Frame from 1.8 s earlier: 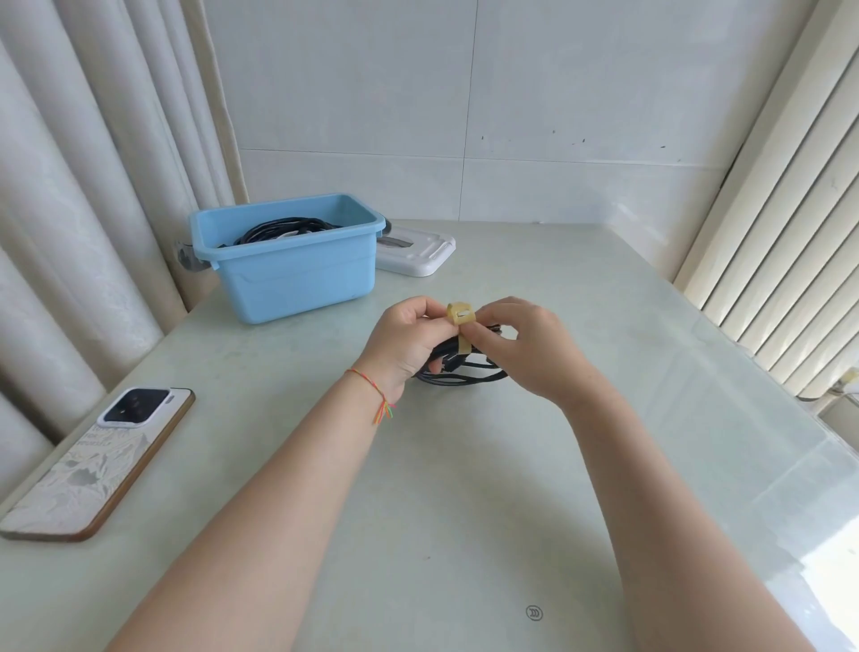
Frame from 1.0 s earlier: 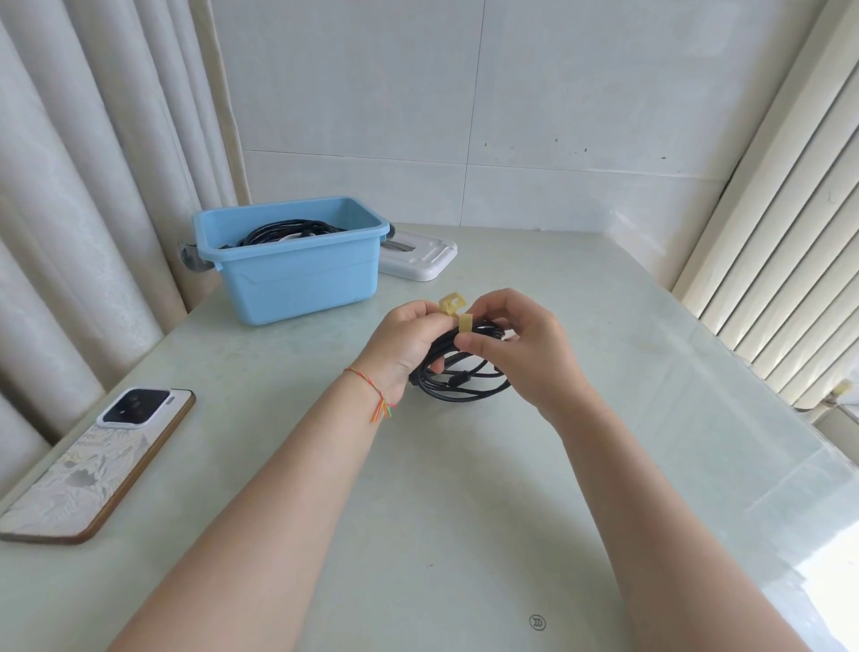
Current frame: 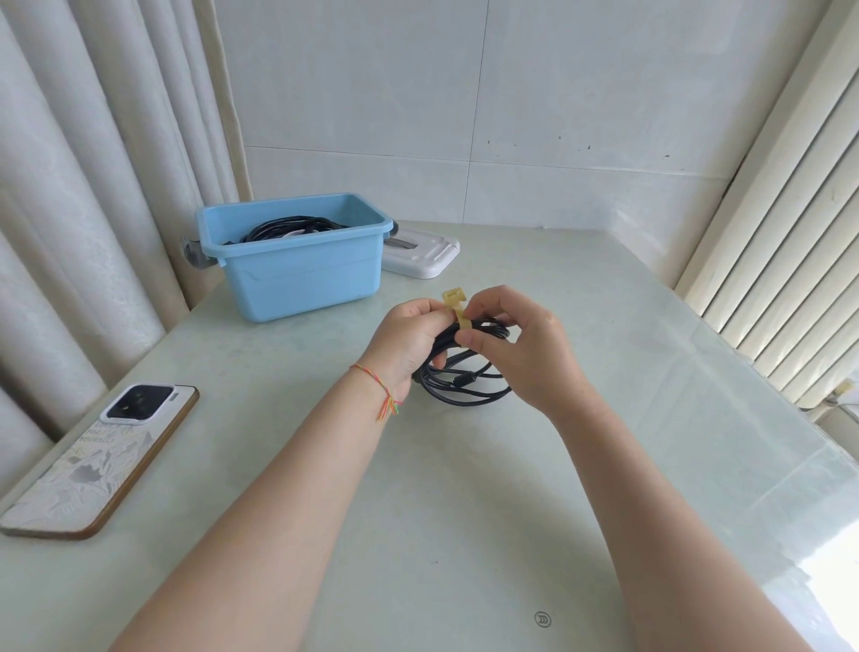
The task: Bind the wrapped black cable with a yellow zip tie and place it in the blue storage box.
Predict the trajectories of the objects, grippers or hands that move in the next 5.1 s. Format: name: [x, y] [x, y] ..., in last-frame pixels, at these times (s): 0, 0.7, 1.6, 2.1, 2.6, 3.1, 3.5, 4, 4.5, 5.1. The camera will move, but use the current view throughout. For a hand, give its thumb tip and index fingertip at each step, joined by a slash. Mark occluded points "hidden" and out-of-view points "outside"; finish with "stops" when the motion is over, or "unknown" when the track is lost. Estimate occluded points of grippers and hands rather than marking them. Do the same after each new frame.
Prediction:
coiled black cable: [463, 366] [462, 368] [462, 373] [453, 372] [478, 376] [480, 384] [480, 392] [474, 397] stops
yellow cable tie: [459, 309] [455, 315] [457, 321] [449, 312] [483, 328] [483, 320] [483, 334] [474, 348] [476, 352] hidden
left hand: [454, 315]/[460, 321] [450, 301]/[457, 319] [452, 310]/[461, 327] [448, 305]/[455, 316] [489, 325]/[487, 320] [485, 328]/[484, 316] [484, 339]/[487, 317] [471, 328]/[472, 331] [473, 352]/[476, 336] [463, 329]/[464, 317]
right hand: [461, 335]/[468, 320] [454, 342]/[455, 322] [453, 357]/[455, 337] [445, 342]/[452, 333] [474, 331]/[503, 320] [484, 333]/[491, 320] [484, 338]/[490, 330] [481, 342]/[481, 334] [481, 345]/[483, 339] [471, 335]/[471, 339]

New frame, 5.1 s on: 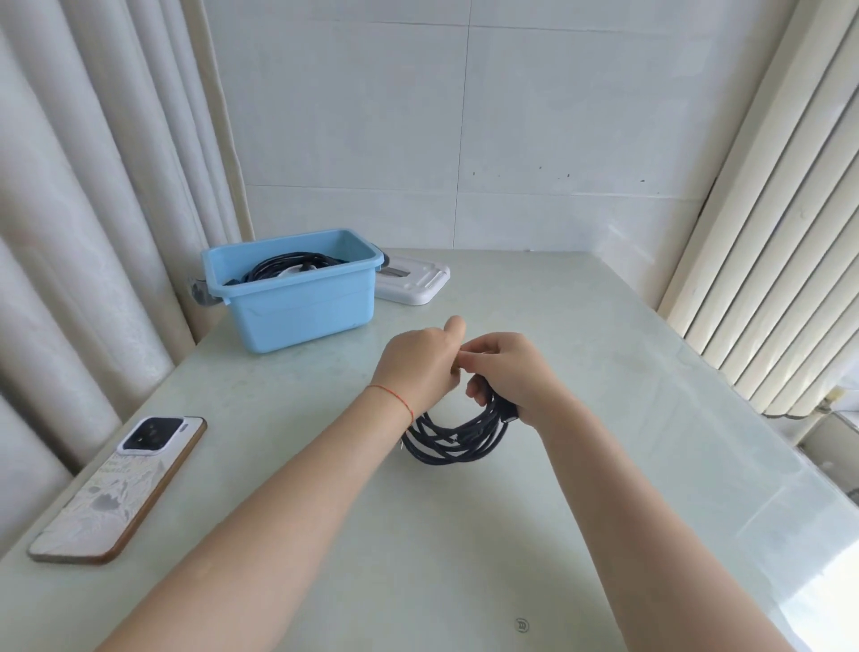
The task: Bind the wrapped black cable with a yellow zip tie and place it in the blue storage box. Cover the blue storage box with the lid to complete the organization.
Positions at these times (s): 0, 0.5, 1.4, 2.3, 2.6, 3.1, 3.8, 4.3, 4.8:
coiled black cable: [459, 419] [408, 280] [311, 259] [491, 284] [492, 284] [566, 279] stops
blue storage box: [295, 293] [295, 293] [304, 288] [509, 309] [521, 306] [557, 297] stops
white lid with gray handle: [405, 278] [405, 278] [405, 278] [405, 278] [405, 278] [405, 278] [368, 261] [363, 248] [471, 211]
left hand: [448, 353]/[448, 341] [369, 242]/[360, 255] [326, 290]/[310, 275] [493, 301]/[452, 248] [509, 306]/[469, 248] [371, 303]/[361, 283] [333, 287]/[340, 282] [334, 292]/[339, 279] [424, 277]/[437, 254]
right hand: [455, 359]/[455, 362] [407, 273]/[416, 281] [350, 246]/[365, 264] [529, 264]/[539, 287] [504, 254]/[516, 259] [417, 255]/[409, 253] [400, 291]/[393, 287] [407, 266]/[395, 261] [507, 215]/[515, 225]

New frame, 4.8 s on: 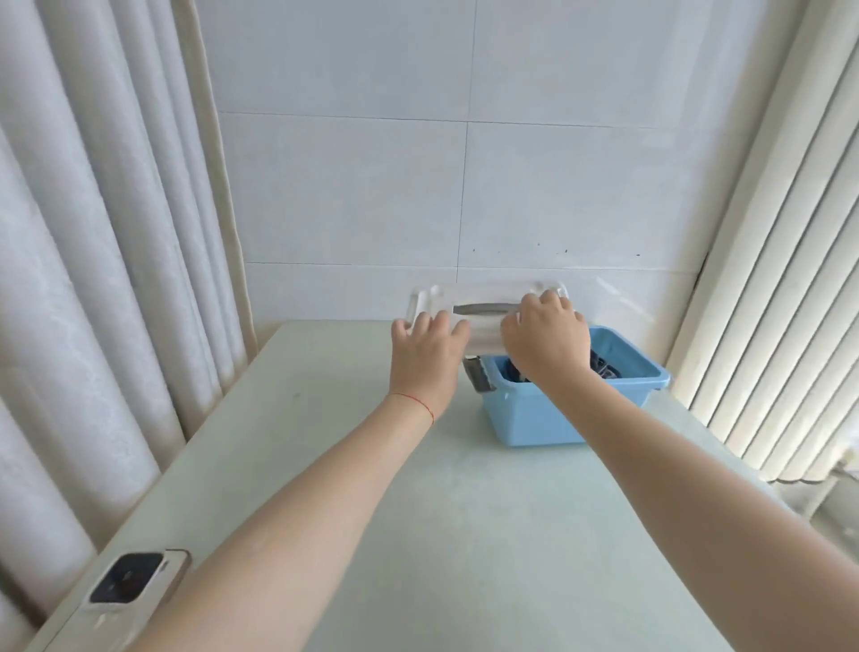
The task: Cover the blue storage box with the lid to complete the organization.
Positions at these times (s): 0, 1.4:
blue storage box: [570, 397] [436, 395]
white lid with gray handle: [486, 312] [438, 348]
left hand: [435, 374]/[450, 352] [376, 350]/[360, 361]
right hand: [522, 313]/[529, 321] [501, 350]/[523, 352]

